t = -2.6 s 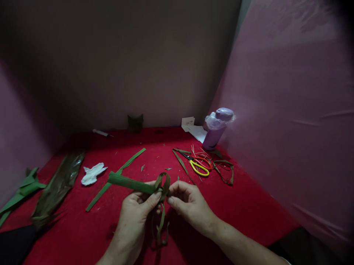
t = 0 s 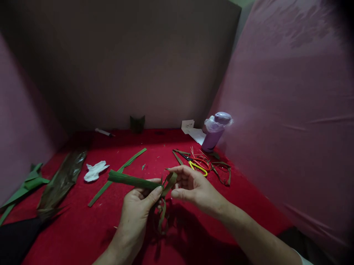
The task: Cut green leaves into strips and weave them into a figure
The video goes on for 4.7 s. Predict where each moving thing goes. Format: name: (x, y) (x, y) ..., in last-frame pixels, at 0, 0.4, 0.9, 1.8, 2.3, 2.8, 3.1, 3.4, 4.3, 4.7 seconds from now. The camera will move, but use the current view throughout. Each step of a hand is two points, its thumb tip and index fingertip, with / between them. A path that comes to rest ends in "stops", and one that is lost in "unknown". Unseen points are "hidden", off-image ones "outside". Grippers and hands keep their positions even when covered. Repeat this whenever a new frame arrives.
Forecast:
left hand: (164, 188)/(160, 181) (164, 187)/(159, 180) (165, 187)/(161, 180) (167, 188)/(163, 181) (166, 187)/(162, 180) (168, 190)/(165, 183) (168, 190)/(166, 183) (169, 190)/(168, 183) (171, 192)/(170, 190) (169, 193)/(170, 189)
right hand: (169, 192)/(169, 174) (178, 183)/(170, 177) (170, 180)/(174, 180) (166, 182)/(168, 183) (168, 180)/(169, 183) (169, 183)/(171, 174) (170, 179)/(170, 175) (169, 180)/(171, 177) (175, 181)/(170, 179) (175, 184)/(170, 183)

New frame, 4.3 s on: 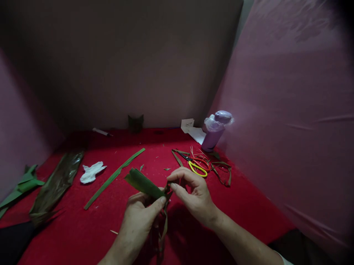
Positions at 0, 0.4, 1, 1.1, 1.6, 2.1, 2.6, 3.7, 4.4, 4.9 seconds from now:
green woven leaf figure: (160, 194) (159, 195) (157, 196) (157, 196) (158, 192) (156, 190) (155, 190) (159, 194) stops
left hand: (169, 195)/(169, 193) (167, 196)/(168, 192) (162, 198)/(164, 199) (161, 197)/(164, 197) (165, 192)/(165, 188) (161, 190)/(161, 189) (160, 187)/(160, 183) (166, 193)/(165, 193) (165, 195)/(164, 191) (167, 196)/(161, 179)
right hand: (173, 184)/(168, 182) (173, 187)/(168, 186) (172, 187)/(169, 184) (172, 186)/(169, 184) (167, 192)/(168, 175) (169, 186)/(167, 189) (166, 191)/(162, 195) (168, 185)/(166, 186) (171, 180)/(167, 185) (172, 187)/(164, 185)

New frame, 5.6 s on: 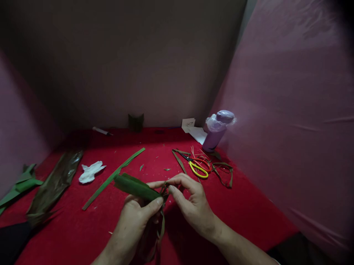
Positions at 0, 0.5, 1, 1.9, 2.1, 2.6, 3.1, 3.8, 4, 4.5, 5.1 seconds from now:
left hand: (165, 196)/(162, 182) (162, 193)/(158, 181) (160, 193)/(154, 179) (161, 191)/(156, 178) (161, 191)/(155, 178) (164, 193)/(163, 192) (165, 195)/(164, 187) (166, 195)/(162, 184) (161, 192)/(159, 184) (162, 191)/(156, 183) (165, 192)/(163, 192)
right hand: (172, 188)/(166, 187) (173, 188)/(168, 179) (168, 197)/(167, 198) (164, 193)/(158, 194) (165, 193)/(159, 196) (170, 195)/(168, 203) (172, 196)/(169, 203) (170, 180)/(170, 196) (165, 188)/(163, 192) (163, 193)/(161, 207) (170, 185)/(165, 176)

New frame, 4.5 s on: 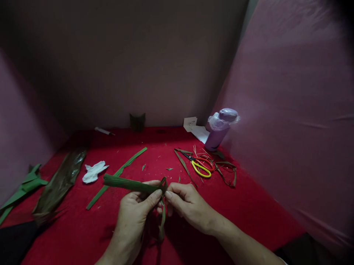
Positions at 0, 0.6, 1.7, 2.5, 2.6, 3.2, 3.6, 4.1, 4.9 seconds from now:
green woven leaf figure: (158, 190) (162, 191) (160, 190) (161, 189) (161, 188) (164, 190) (166, 186) (162, 202) (158, 203)
left hand: (165, 191)/(158, 183) (168, 192)/(165, 192) (165, 191)/(164, 192) (166, 190)/(164, 190) (167, 190)/(165, 190) (167, 188)/(164, 187) (148, 179)/(146, 175) (163, 186)/(160, 186) (159, 180)/(158, 189)
right hand: (166, 193)/(164, 207) (172, 185)/(168, 176) (169, 189)/(169, 196) (169, 189)/(168, 194) (168, 188)/(166, 190) (167, 189)/(170, 194) (171, 187)/(176, 193) (162, 203)/(169, 206) (162, 199)/(168, 215)

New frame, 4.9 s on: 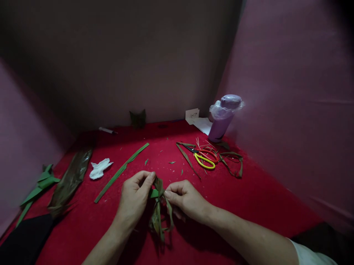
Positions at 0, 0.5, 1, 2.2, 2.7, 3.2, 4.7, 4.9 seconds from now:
green woven leaf figure: (158, 196) (154, 195) (159, 199) (163, 181) (165, 179) (164, 183) (164, 190) (164, 197)
left hand: (158, 173)/(158, 182) (152, 171)/(152, 180) (159, 176)/(160, 181) (166, 181)/(166, 185) (159, 178)/(162, 175) (167, 181)/(166, 184) unknown
right hand: (162, 192)/(169, 207) (174, 201)/(174, 211) (162, 190)/(168, 196) (168, 178)/(170, 182) (172, 175)/(178, 180) (171, 177)/(175, 182) (168, 182)/(174, 189) (163, 189)/(172, 196)

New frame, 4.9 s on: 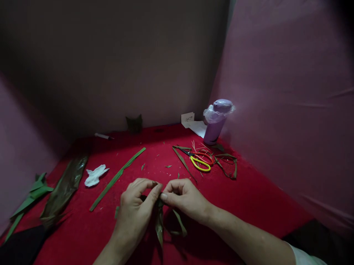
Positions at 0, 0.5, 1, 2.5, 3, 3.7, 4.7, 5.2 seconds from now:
green woven leaf figure: (159, 202) (158, 206) (157, 207) (165, 200) (165, 197) (166, 200) (165, 199) (167, 201)
left hand: (162, 188)/(161, 190) (157, 185)/(150, 201) (155, 184)/(148, 201) (151, 198)/(159, 203) (162, 202)/(163, 200) (166, 196)/(163, 205) (166, 197)/(161, 205) (169, 196)/(165, 206)
right hand: (159, 194)/(168, 201) (160, 195)/(169, 201) (159, 196)/(167, 202) (176, 207)/(170, 202) (167, 197)/(170, 197) (166, 187)/(172, 194) (166, 186)/(172, 192) (163, 191)/(173, 194)

